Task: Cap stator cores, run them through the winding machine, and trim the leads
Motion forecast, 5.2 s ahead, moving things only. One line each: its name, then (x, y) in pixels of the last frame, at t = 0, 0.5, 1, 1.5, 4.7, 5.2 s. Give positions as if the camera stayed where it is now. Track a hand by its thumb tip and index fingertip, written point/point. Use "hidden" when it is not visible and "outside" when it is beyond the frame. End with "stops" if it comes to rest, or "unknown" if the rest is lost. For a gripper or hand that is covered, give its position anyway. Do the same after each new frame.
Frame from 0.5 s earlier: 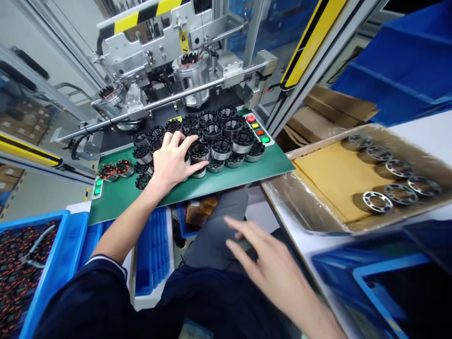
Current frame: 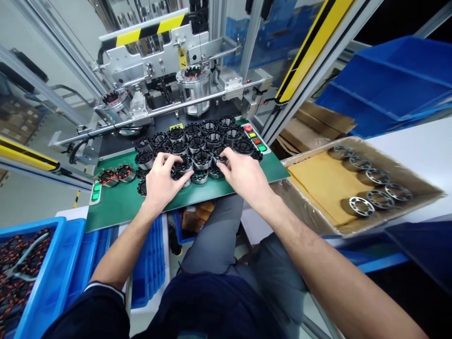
pair of capped stator cores: (189, 165) (192, 164) (207, 158) (208, 158) hidden hidden
black plastic end cap: hidden hidden hidden hidden (352, 271) (352, 286)
left hand: (189, 171)/(181, 163) (195, 171)/(186, 161) (225, 162)/(225, 156) (222, 166)/(222, 157) unknown
right hand: (219, 163)/(219, 159) (232, 165)/(226, 150) (238, 158)/(239, 153) (310, 186)/(312, 152) (296, 286)/(329, 263) (293, 286)/(332, 258)

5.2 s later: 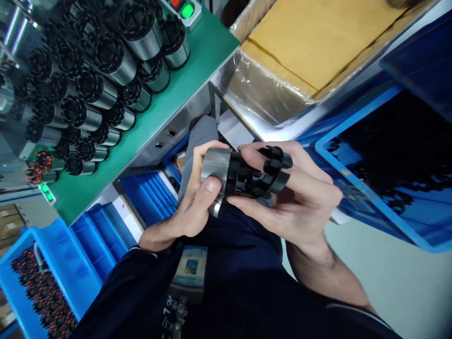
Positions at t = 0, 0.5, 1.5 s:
black plastic end cap: (244, 175) (222, 166) (192, 152)
black plastic end cap: (275, 169) (290, 163) (213, 192)
right hand: (222, 196)/(243, 148) (243, 192)/(246, 157) (202, 214)/(213, 179)

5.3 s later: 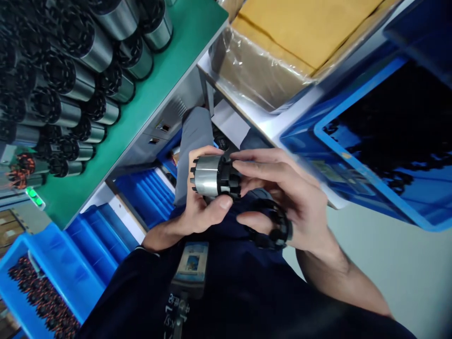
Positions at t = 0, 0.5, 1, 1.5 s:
pair of steel stator cores: hidden hidden (214, 178) (197, 170)
black plastic end cap: (230, 176) (228, 179) (223, 166) (192, 158)
black plastic end cap: (270, 226) (262, 214) (270, 198) (244, 188)
right hand: (230, 220)/(232, 168) (222, 206)/(233, 165) (240, 182)/(235, 154) (235, 199)/(252, 178)

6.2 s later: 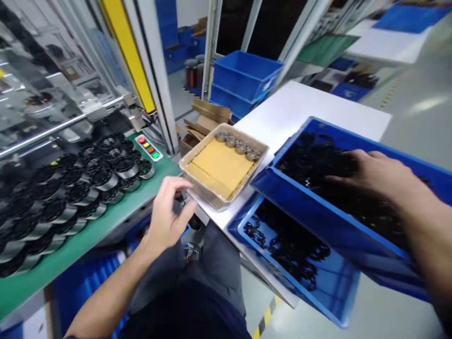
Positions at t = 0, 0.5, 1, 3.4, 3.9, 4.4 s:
pair of steel stator cores: (226, 138) (226, 138) (222, 140) (159, 268) (164, 265) (164, 259)
black plastic end cap: hidden hidden hidden (160, 269) (169, 255) (165, 245)
black plastic end cap: hidden hidden hidden (177, 310) (182, 296) (183, 294)
left hand: (194, 199)/(191, 189) (234, 137)/(226, 135) (228, 142)/(222, 141) (138, 266)/(169, 247) (148, 250)/(173, 254) (138, 234)/(171, 245)

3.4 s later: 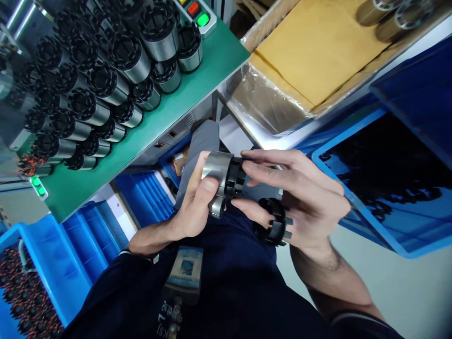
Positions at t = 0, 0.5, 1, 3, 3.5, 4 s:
pair of steel stator cores: (216, 181) (219, 178) (220, 174) (223, 182) (222, 192) (222, 199)
black plastic end cap: (236, 178) (233, 168) (227, 156) hidden hidden hidden
black plastic end cap: (274, 222) (267, 209) (262, 207) (206, 165) hidden hidden
left hand: (200, 173)/(229, 160) (209, 158)/(230, 169) (193, 137)/(231, 159) (220, 171)/(200, 155) unknown
right hand: (228, 200)/(246, 165) (238, 187)/(242, 149) (251, 194)/(257, 189) (251, 215)/(235, 178) (258, 188)/(269, 159) (300, 158)/(305, 148)

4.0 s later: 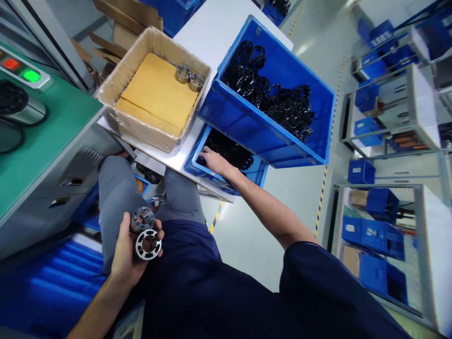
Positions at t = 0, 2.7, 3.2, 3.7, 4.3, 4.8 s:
pair of steel stator cores: (145, 234) hidden (101, 246) (78, 240) (61, 244) (42, 255)
black plastic end cap: hidden (113, 249) (98, 233) (67, 230) (43, 237) (39, 246)
black plastic end cap: hidden (141, 267) (144, 248) (133, 246) (122, 244) (101, 248)
right hand: (194, 166)/(195, 158) (117, 268)/(105, 234) (124, 244)/(102, 230) unknown

